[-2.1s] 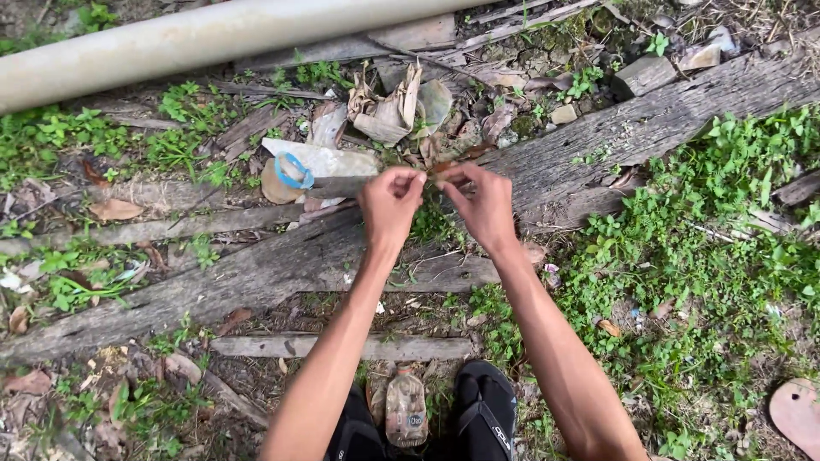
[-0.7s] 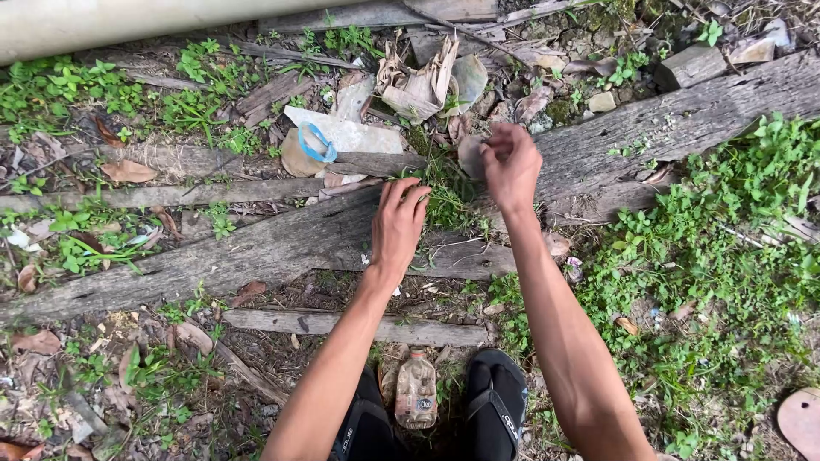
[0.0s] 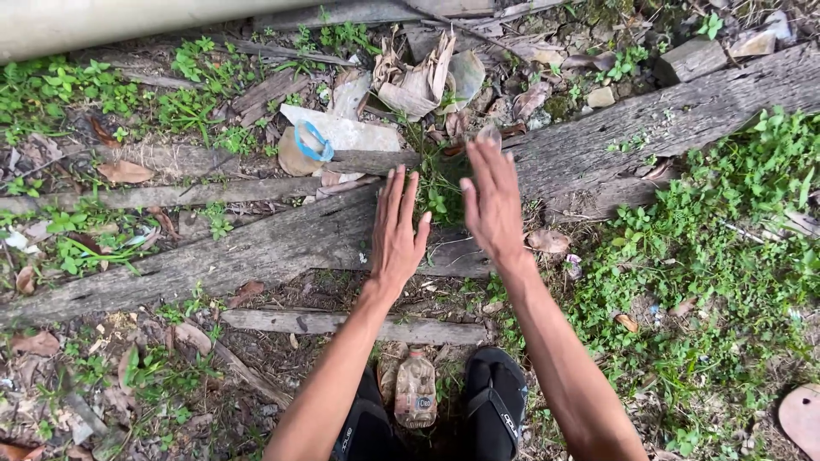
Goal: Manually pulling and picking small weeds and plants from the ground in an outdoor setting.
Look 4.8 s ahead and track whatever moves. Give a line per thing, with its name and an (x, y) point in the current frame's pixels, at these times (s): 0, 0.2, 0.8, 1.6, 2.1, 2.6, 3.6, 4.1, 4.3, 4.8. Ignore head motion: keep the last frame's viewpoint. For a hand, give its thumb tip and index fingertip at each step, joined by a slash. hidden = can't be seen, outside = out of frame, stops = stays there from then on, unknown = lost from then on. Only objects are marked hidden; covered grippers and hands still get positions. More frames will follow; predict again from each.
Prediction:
small green weed sprig: hidden hidden hidden hidden hidden (632, 309) (645, 312) (569, 255) (527, 243) (526, 240)
left hand: (427, 211)/(410, 171) (421, 211)/(413, 171) (423, 213)/(415, 172) (601, 322)/(631, 291) (611, 332)/(628, 306) (610, 315)/(624, 299) (638, 311)/(645, 306) (563, 256)/(570, 245) (516, 246)/(523, 232) (514, 247)/(523, 228)
right hand: (468, 175)/(473, 141) (433, 203)/(431, 167) (437, 216)/(433, 174) (648, 330)/(690, 303) (644, 357)/(676, 340) (627, 323)/(641, 309) (649, 320)/(653, 315) (572, 260)/(579, 251) (532, 250)/(537, 237) (534, 257)/(542, 231)

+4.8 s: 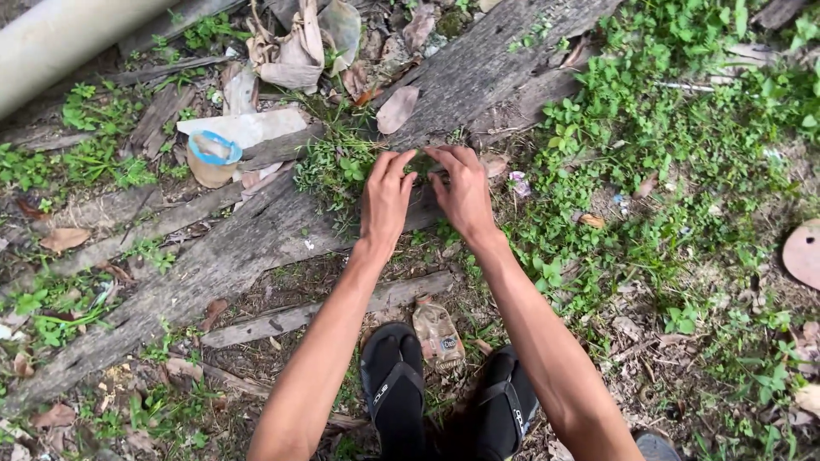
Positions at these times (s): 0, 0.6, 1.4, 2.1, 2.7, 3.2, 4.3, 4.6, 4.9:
small green weed sprig: hidden hidden (554, 195) (567, 188) (415, 173) (417, 169) hidden hidden hidden
left hand: (413, 175)/(412, 151) (538, 207)/(543, 181) (544, 197)/(547, 195) (557, 189)/(560, 182) (404, 183)/(406, 172) (413, 176)/(406, 153) (563, 227)/(570, 216) (561, 226)/(561, 222) (560, 227)/(561, 224)
right hand: (435, 178)/(429, 148) (558, 217)/(572, 192) (562, 200)/(563, 196) (570, 196)/(575, 184) (425, 181)/(423, 173) (429, 185)/(428, 168) (579, 236)/(585, 224) stops

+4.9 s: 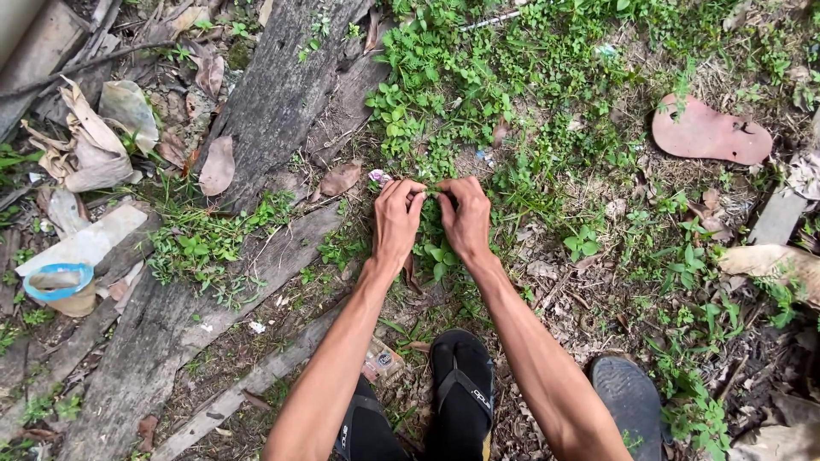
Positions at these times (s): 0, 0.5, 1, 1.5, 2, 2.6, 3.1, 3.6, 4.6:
leafy weed with tiny flower: (432, 191) (419, 165) (275, 182) (251, 207) hidden hidden hidden hidden hidden
small green weed sprig: hidden hidden hidden hidden hidden hidden (467, 200) (466, 188) (250, 208)
left hand: (421, 195)/(420, 191) (409, 173)/(407, 163) (272, 198)/(263, 189) (250, 223)/(238, 213) (283, 209)/(268, 185) (459, 217)/(456, 182) (458, 205)/(457, 197) (457, 192)/(455, 186) (252, 220)/(244, 212)
right hand: (443, 195)/(440, 186) (431, 172)/(429, 161) (292, 189)/(293, 179) (266, 219)/(258, 197) (304, 209)/(294, 178) (479, 214)/(484, 182) (475, 202)/(476, 196) (477, 190)/(473, 179) (265, 210)/(248, 196)

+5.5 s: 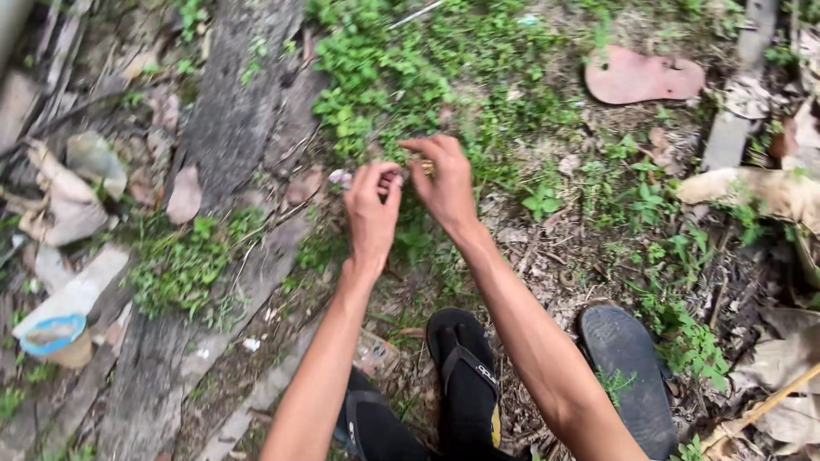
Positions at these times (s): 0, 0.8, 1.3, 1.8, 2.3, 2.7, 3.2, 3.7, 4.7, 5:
tuft of long grass: hidden (489, 172) (482, 164) (492, 162) (362, 160) (202, 222) (205, 235) hidden hidden hidden
left hand: (399, 180)/(395, 167) (480, 180)/(483, 167) (477, 180)/(474, 173) (488, 173)/(486, 165) (359, 174)/(354, 166) (210, 235)/(208, 234) (204, 245)/(200, 243) (314, 202)/(306, 197) (379, 195)/(379, 186) (378, 199)/(380, 193)
right hand: (414, 163)/(408, 142) (494, 179)/(498, 166) (488, 183)/(492, 172) (497, 179)/(500, 167) (373, 174)/(374, 159) (221, 233)/(217, 226) (223, 239)/(214, 231) (324, 188)/(318, 176) (396, 191)/(393, 181) (399, 194)/(396, 188)

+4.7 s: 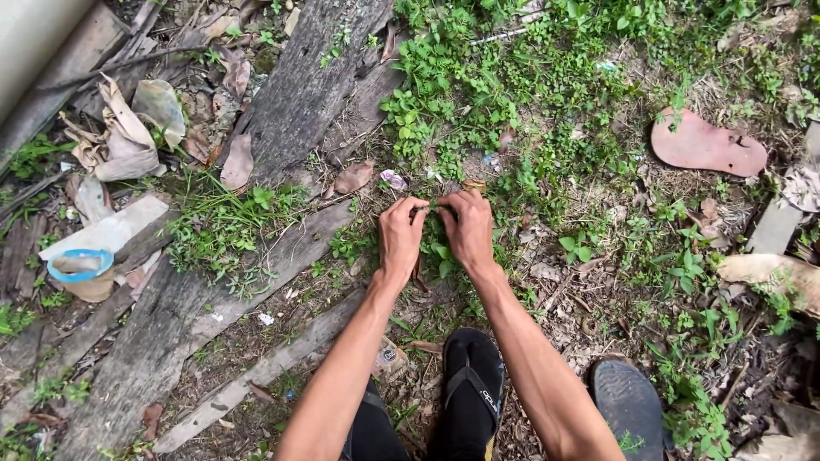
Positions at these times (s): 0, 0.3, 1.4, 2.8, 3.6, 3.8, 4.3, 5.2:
small green weed sprig: (433, 205) (433, 209) (221, 201) hidden hidden hidden hidden hidden
tiny weed with root: hidden hidden hidden hidden (408, 208) (408, 209) (361, 201) (250, 200)
left hand: (423, 212)/(425, 203) (421, 215)/(424, 210) (213, 213)/(210, 206) (409, 225)/(407, 203) (402, 212)/(401, 205) (403, 213)/(404, 208) (357, 202)/(351, 195) (254, 206)/(242, 198)
right hand: (442, 212)/(441, 201) (444, 216)/(442, 209) (239, 205)/(231, 192) (437, 202)/(432, 189) (413, 212)/(414, 205) (414, 214)/(416, 207) (368, 207)/(370, 196) (258, 207)/(248, 189)

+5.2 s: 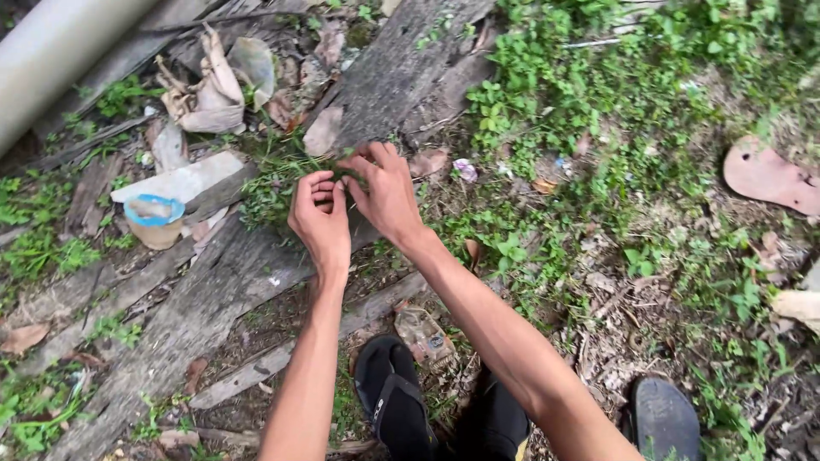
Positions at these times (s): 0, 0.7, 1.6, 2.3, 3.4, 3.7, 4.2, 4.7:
thin grass sprig: hidden hidden (615, 227) (571, 179) hidden hidden hidden hidden
left hand: (338, 182)/(329, 173) (572, 224)/(577, 211) (613, 228)/(607, 225) (572, 188)/(564, 182) (379, 193)/(373, 189) (535, 198)/(534, 190) (646, 258)/(657, 241) (642, 252)/(645, 247)
right hand: (347, 184)/(342, 164) (615, 215)/(621, 201) (613, 234)/(619, 230) (572, 193)/(577, 184) (390, 194)/(387, 185) (547, 203)/(549, 190) (672, 268)/(682, 255) (633, 261)/(645, 253)

